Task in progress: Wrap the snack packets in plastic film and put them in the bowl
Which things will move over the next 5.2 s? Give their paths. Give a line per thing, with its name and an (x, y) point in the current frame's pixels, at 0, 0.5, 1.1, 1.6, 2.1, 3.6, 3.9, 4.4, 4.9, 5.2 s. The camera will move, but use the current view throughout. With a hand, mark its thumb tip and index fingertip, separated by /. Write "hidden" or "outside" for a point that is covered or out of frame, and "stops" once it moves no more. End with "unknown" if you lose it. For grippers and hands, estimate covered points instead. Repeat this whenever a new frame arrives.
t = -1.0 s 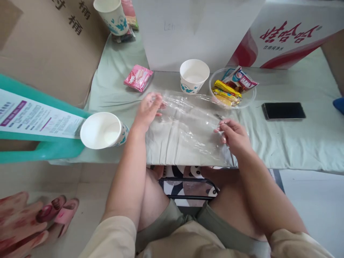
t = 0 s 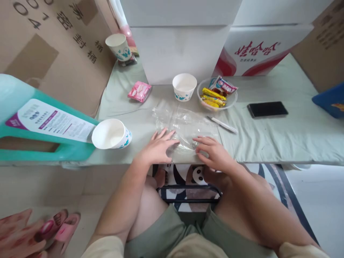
clear plastic film sheet: (185, 129) (185, 126) (182, 123) (180, 124) (175, 127) (181, 121) (186, 121) (191, 115) (188, 120) (187, 116)
left hand: (169, 157)/(178, 142) (165, 128)/(167, 130) (159, 113)/(159, 117) (156, 122)/(155, 125) (167, 120)/(164, 123) (176, 121)/(179, 118) (180, 121)/(182, 118) (177, 121)/(180, 122) (177, 117)/(175, 113) (181, 116)/(179, 112)
right hand: (199, 151)/(197, 154) (210, 151)/(207, 139) (207, 114)/(205, 122) (205, 125)/(209, 114) (183, 127)/(182, 109) (194, 117)/(194, 115) (185, 124)/(184, 125) (197, 116)/(198, 116) (194, 115)/(199, 104) (192, 117)/(196, 108)

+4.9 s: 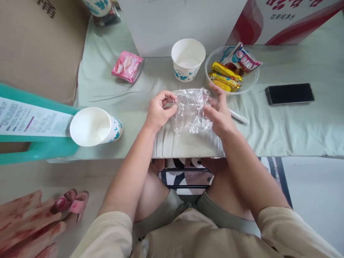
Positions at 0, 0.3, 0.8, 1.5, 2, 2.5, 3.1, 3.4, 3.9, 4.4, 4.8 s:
clear plastic film sheet: (191, 110) (190, 106) (192, 115) (197, 112) (202, 41) hidden hidden hidden hidden hidden hidden
pink snack packet: (127, 66) (127, 66) (127, 66) (127, 66) (127, 66) (127, 66) (174, 87) (202, 99) (185, 97) (190, 98) (171, 94)
clear plastic film sheet: hidden hidden hidden hidden hidden hidden hidden (201, 98) (188, 94) (193, 98) (169, 90)
white utility knife: (238, 117) (238, 117) (238, 117) (238, 117) (238, 117) (238, 117) (238, 117) (238, 117) (226, 111) (198, 109) (213, 112)
left hand: (178, 106)/(175, 102) (182, 106)/(179, 99) (177, 109)/(178, 109) (202, 116)/(199, 106) (183, 100)/(183, 96) (174, 96)/(174, 99) (183, 106)/(184, 111) (193, 100)/(191, 98) (187, 97)/(178, 90) (187, 105)/(186, 97) (166, 95)/(157, 91)
right hand: (200, 105)/(205, 89) (196, 107)/(202, 94) (204, 110)/(202, 111) (200, 113)/(200, 110) (202, 60)/(201, 51) (140, 42)/(141, 39) unknown

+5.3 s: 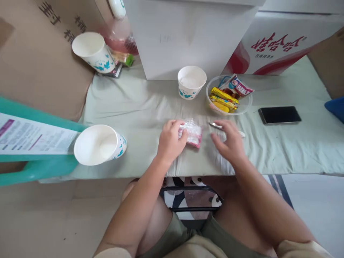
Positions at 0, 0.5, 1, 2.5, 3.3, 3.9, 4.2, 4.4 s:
pink snack packet: (190, 134) (197, 137) (196, 136) (195, 144) (196, 144) (191, 145) (238, 137) (237, 126)
clear plastic film sheet: (190, 130) (209, 137) (199, 134) (197, 132) (189, 161) (189, 154) (192, 156) (196, 155)
left hand: (183, 130)/(185, 125) (195, 139)/(194, 128) (174, 120)/(173, 124) (176, 135)/(179, 138) (170, 144)/(167, 130) (170, 119)/(170, 122) (168, 122)/(168, 126) (170, 123)/(170, 127)
right hand: (213, 133)/(213, 121) (229, 134)/(224, 135) (238, 131)/(231, 132) (213, 145)/(212, 144) (205, 151)/(203, 137) (199, 153)/(191, 140) (236, 145)/(253, 125) unknown

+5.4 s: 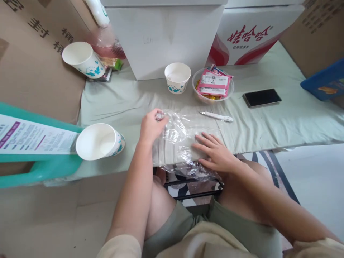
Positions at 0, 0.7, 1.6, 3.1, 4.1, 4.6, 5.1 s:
clear plastic film sheet: (182, 145) (195, 138) (187, 126) (190, 127) (185, 142) (187, 138) (191, 128)
left hand: (165, 117)/(163, 116) (177, 129)/(177, 118) (157, 122)/(150, 113) (160, 128)/(160, 131) (166, 128)/(166, 117) (178, 123)/(177, 122) (179, 117)/(182, 118)
right hand: (201, 158)/(193, 146) (213, 162)/(206, 150) (223, 115)/(227, 118) (220, 120)/(219, 118) (181, 132)/(178, 120) (194, 123)/(198, 122) (200, 117)/(202, 123)

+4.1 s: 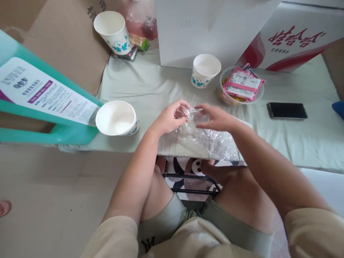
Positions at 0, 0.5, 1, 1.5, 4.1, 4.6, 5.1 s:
clear plastic film sheet: (200, 135) (202, 131) (211, 122) (205, 113) hidden hidden hidden
white paper cup with teal print: (113, 33) (113, 33) (113, 33) (113, 33) (113, 33) (113, 33) (111, 60)
red and silver snack packet: (127, 55) (127, 55) (127, 55) (127, 55) (127, 55) (126, 58) (131, 65)
green and yellow cracker packet: (140, 43) (140, 43) (140, 43) (140, 43) (140, 43) (140, 40) (128, 45)
left hand: (185, 116)/(187, 105) (197, 114)/(195, 113) (200, 109)/(203, 110) (199, 109)/(196, 96) (192, 99)/(190, 101) unknown
right hand: (198, 124)/(197, 111) (214, 117)/(217, 119) (224, 112)/(223, 119) (213, 111)/(220, 100) (136, 62)/(134, 55) (123, 66)/(123, 40) (128, 76)/(126, 58)

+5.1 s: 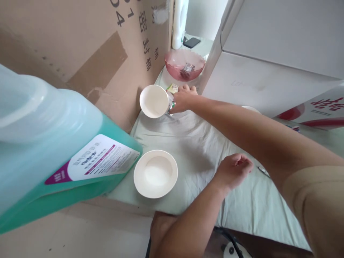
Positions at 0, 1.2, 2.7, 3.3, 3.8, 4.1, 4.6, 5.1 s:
white utility knife: (263, 171) (263, 171) (263, 171) (263, 171) (262, 166) (242, 162) (241, 173) (273, 173)
red and silver snack packet: (171, 106) (176, 106) (276, 175) (282, 169) (258, 163) (262, 166) (254, 157) (269, 185)
green and yellow cracker packet: (173, 90) (188, 118) (200, 138) stops
left hand: (253, 166)/(250, 169) (254, 171)/(248, 176) (289, 183)/(272, 166) (302, 190)/(271, 165) (269, 164)/(239, 150) (271, 170)/(248, 156) (262, 157)/(234, 147) (262, 182)/(262, 171)
right hand: (167, 116)/(168, 99) (174, 117)/(184, 98) (281, 188)/(283, 167) (279, 195)/(276, 186) (291, 183)/(285, 180) (279, 184)/(266, 186) (269, 189)/(261, 194) (305, 187)/(293, 176)

